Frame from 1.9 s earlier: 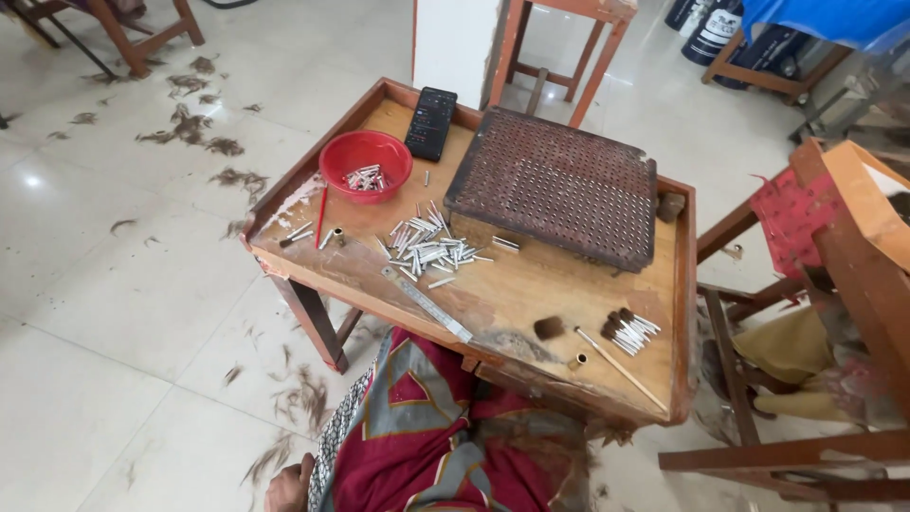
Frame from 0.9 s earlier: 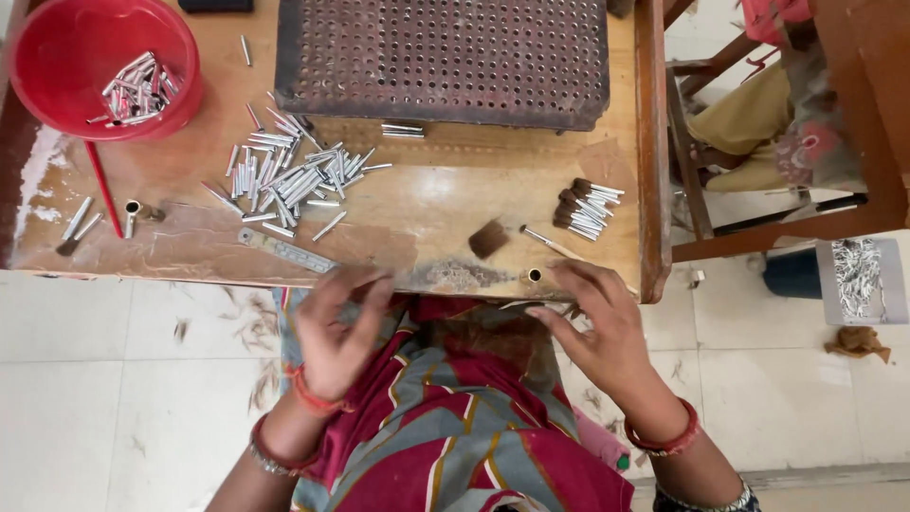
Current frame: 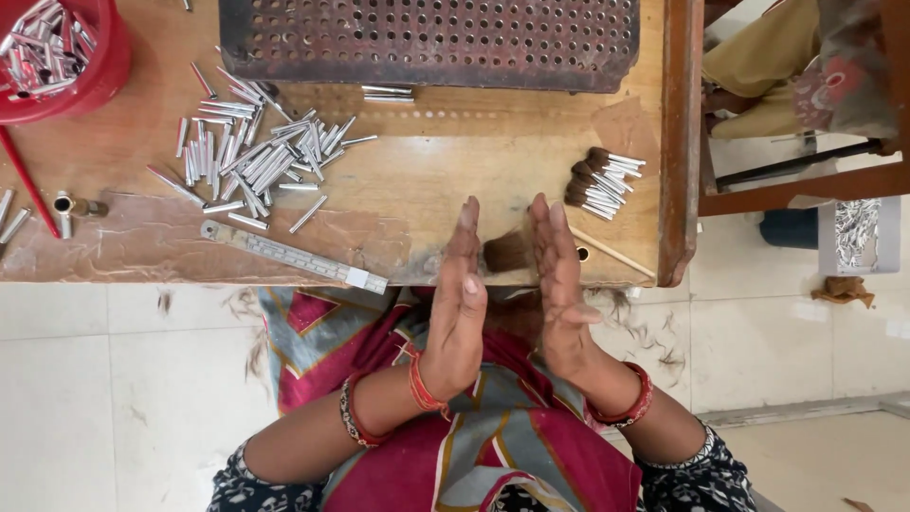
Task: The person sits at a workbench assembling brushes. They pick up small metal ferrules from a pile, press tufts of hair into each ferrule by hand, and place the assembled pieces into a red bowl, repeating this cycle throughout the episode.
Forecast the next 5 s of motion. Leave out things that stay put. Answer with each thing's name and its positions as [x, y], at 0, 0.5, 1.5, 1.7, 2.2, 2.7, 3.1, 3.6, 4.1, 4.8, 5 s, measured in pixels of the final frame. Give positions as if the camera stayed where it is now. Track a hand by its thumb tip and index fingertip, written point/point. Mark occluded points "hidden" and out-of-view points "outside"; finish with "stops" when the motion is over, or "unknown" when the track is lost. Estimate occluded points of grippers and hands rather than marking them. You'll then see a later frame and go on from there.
brown hair bundle: [508, 252] [493, 263] [500, 250] [503, 253] [506, 250] [487, 235] stops
small tuft of brown hair: hidden hidden hidden hidden hidden [495, 284] [494, 300] [511, 304] [575, 299] [571, 265] [569, 265]
left hand: [479, 276]/[474, 212] [492, 233]/[487, 178] [497, 261]/[505, 235] [496, 260]/[503, 240] [499, 262]/[502, 236] [478, 257]/[469, 233] [485, 312]/[481, 294] [504, 315]/[503, 314] [521, 304]/[522, 298] [554, 279]/[572, 251] [552, 276]/[569, 253]
right hand: [595, 313]/[559, 206] [543, 307]/[516, 278] [519, 287]/[512, 275] [519, 284]/[512, 276] [518, 297]/[513, 286] [520, 303]/[503, 280] [509, 312]/[507, 300] [518, 333]/[523, 301] [573, 317]/[575, 309] [584, 279]/[585, 263] [575, 284]/[578, 260]

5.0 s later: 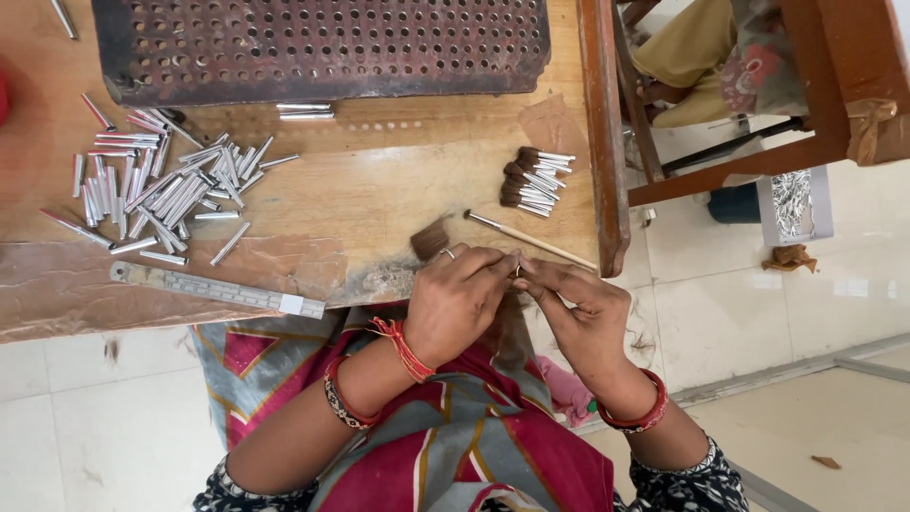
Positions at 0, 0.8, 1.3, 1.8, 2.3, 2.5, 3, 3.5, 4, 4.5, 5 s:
small brass cup mould: [518, 269] [513, 268] [507, 273] [508, 269] [507, 270] [506, 265] [498, 264] [496, 269] stops
small bunch of silver ferrules: [306, 112] [306, 112] [321, 126] [240, 191] hidden hidden hidden hidden hidden hidden hidden
small tuft of brown hair: [519, 267] [516, 264] [510, 270] [509, 267] [508, 269] [507, 264] [499, 264] [497, 268] [503, 283] [492, 312] [481, 328]
left hand: [503, 280]/[516, 256] [474, 282]/[483, 228] [350, 166]/[348, 157] [331, 223]/[328, 203] [268, 249]/[266, 220] [325, 258]/[311, 221] [481, 281]/[477, 268] [484, 286]/[482, 269] [486, 304]/[480, 284] [482, 317]/[493, 321] [477, 327]/[474, 331]
right hand: [528, 285]/[527, 261] [518, 281]/[523, 262] [511, 283]/[519, 267] [507, 281]/[515, 264] [505, 281]/[515, 270] [507, 279]/[517, 268] [503, 294]/[504, 267] [497, 283]/[495, 258] [519, 283]/[515, 275] [512, 317]/[507, 312] [492, 347]/[489, 307]

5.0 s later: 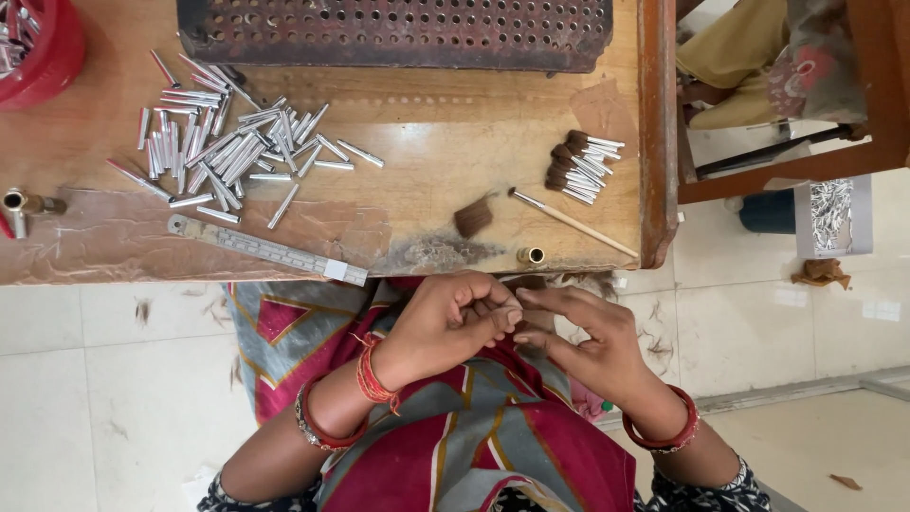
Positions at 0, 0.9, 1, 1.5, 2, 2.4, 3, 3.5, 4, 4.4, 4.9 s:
wooden-handled brush: [574, 223] [574, 223] [574, 223] [574, 223] [574, 223] [574, 223] [574, 223] [574, 223] [574, 223] [574, 223] [564, 291]
silver metal ferrule: hidden hidden hidden [503, 310] [510, 321] [501, 308] [507, 312] [507, 311] [508, 303] [497, 296] [461, 246]
left hand: [514, 313]/[511, 317] [342, 199]/[335, 191] [347, 210]/[338, 201] [483, 304]/[488, 292] [491, 312]/[492, 306] [484, 301]/[483, 293] [487, 306]/[487, 293] [491, 310]/[489, 295] [484, 304]/[486, 293] [489, 302]/[491, 288] [459, 253]/[456, 240]
right hand: [527, 334]/[527, 295] [533, 321]/[526, 306] [533, 321]/[525, 308] [534, 326]/[534, 312] [528, 329]/[530, 313] [521, 319]/[515, 299] [512, 330]/[520, 276] [531, 328]/[526, 305] [507, 343]/[529, 296] [524, 305]/[526, 280] [552, 290]/[552, 275]

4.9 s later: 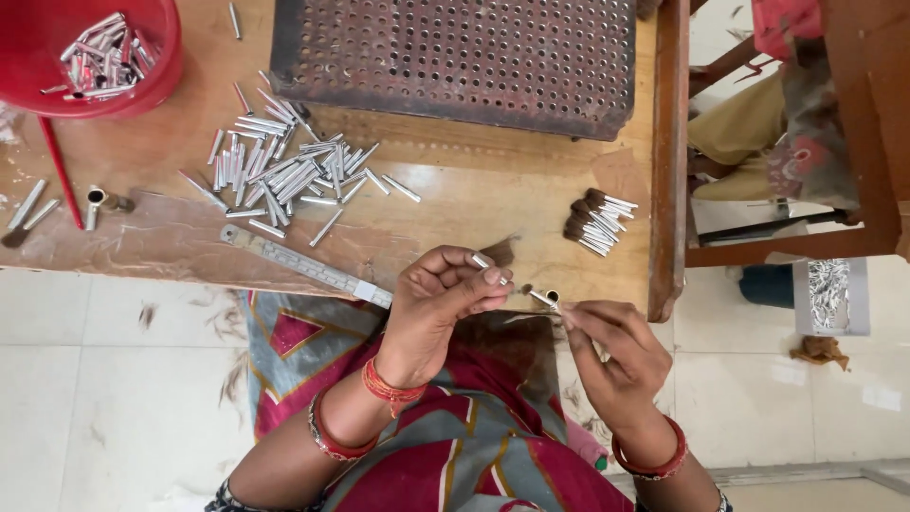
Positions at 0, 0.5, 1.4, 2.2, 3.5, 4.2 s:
wooden-handled brush: [580, 321] [558, 319] [597, 262] stops
steel ruler: [307, 266] [307, 266] [307, 266] [307, 266] [351, 269] [327, 260]
silver metal ferrule: [489, 270] [504, 283] [521, 308] [512, 315] [441, 309] hidden
small tuft of brown hair: hidden hidden hidden [516, 301] [424, 304] hidden
left hand: [488, 276]/[485, 265] [500, 293]/[494, 278] [521, 323]/[517, 308] [489, 348]/[491, 328] [398, 321]/[389, 282] [500, 249]/[505, 235]
right hand: [570, 319]/[572, 304] [557, 328]/[556, 310] [533, 306]/[533, 297] [517, 321]/[518, 315] [455, 322]/[447, 307] [576, 290]/[583, 261]

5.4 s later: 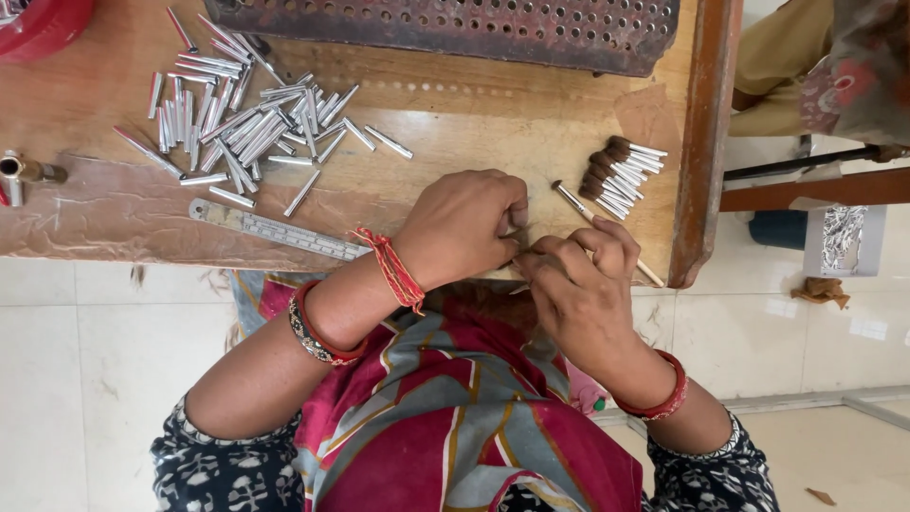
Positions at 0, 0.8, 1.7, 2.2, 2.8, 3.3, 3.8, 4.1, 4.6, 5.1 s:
brown hair bundle: [518, 232] [497, 208] stops
small tuft of brown hair: hidden [509, 264] [545, 283] [580, 270] [570, 249] [572, 261] [560, 253] stops
left hand: [508, 245]/[507, 223] [465, 241]/[452, 224] [520, 308]/[524, 311] [559, 269]/[563, 226] [547, 261]/[569, 239] [549, 273]/[567, 208] [548, 281]/[543, 241] [560, 273]/[552, 247] [545, 264]/[549, 242] [555, 270]/[552, 243]
right hand: [528, 270]/[523, 262] [530, 286]/[513, 262] [539, 322]/[545, 294] [598, 273]/[599, 261] [577, 266]/[579, 242] [562, 286]/[587, 245] [560, 272]/[566, 246] [566, 271]/[575, 244] [559, 268]/[567, 234] [569, 257]/[569, 246]

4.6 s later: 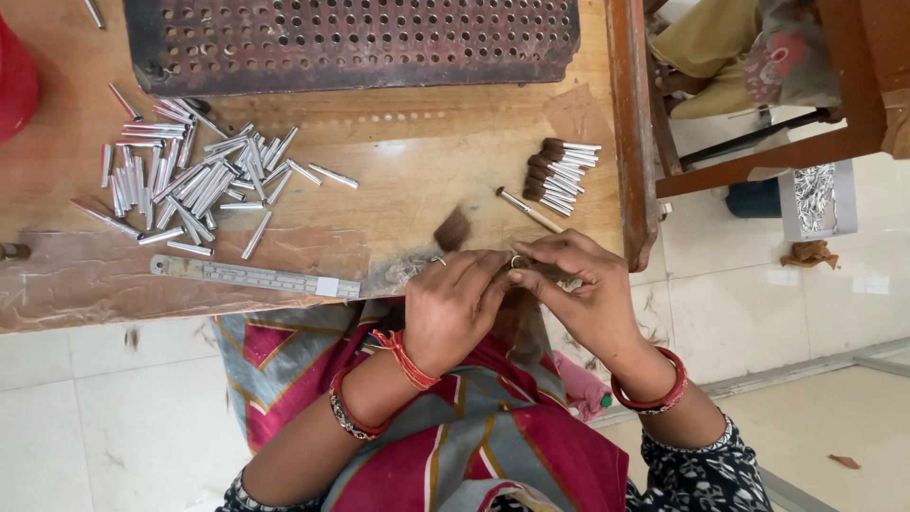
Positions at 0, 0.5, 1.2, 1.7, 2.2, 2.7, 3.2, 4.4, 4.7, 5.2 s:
small tuft of brown hair: [519, 260] [524, 265] [512, 306] [500, 318] [495, 331] [500, 311] [500, 316] [497, 313] hidden hidden
left hand: [503, 278]/[502, 257] [509, 283]/[501, 258] [502, 311]/[511, 317] [491, 320]/[494, 320] [485, 332]/[494, 331] [280, 208]/[267, 197] [465, 309]/[468, 290] [470, 306]/[467, 295] [472, 308]/[470, 298] [476, 316]/[471, 301]
right hand: [517, 280]/[519, 247] [527, 267]/[525, 257] [530, 312]/[524, 302] [516, 332]/[511, 301] [510, 335]/[501, 319] [516, 317]/[512, 300] [519, 328]/[517, 313] [508, 324]/[499, 298] [494, 341]/[497, 282] [513, 336]/[510, 307]

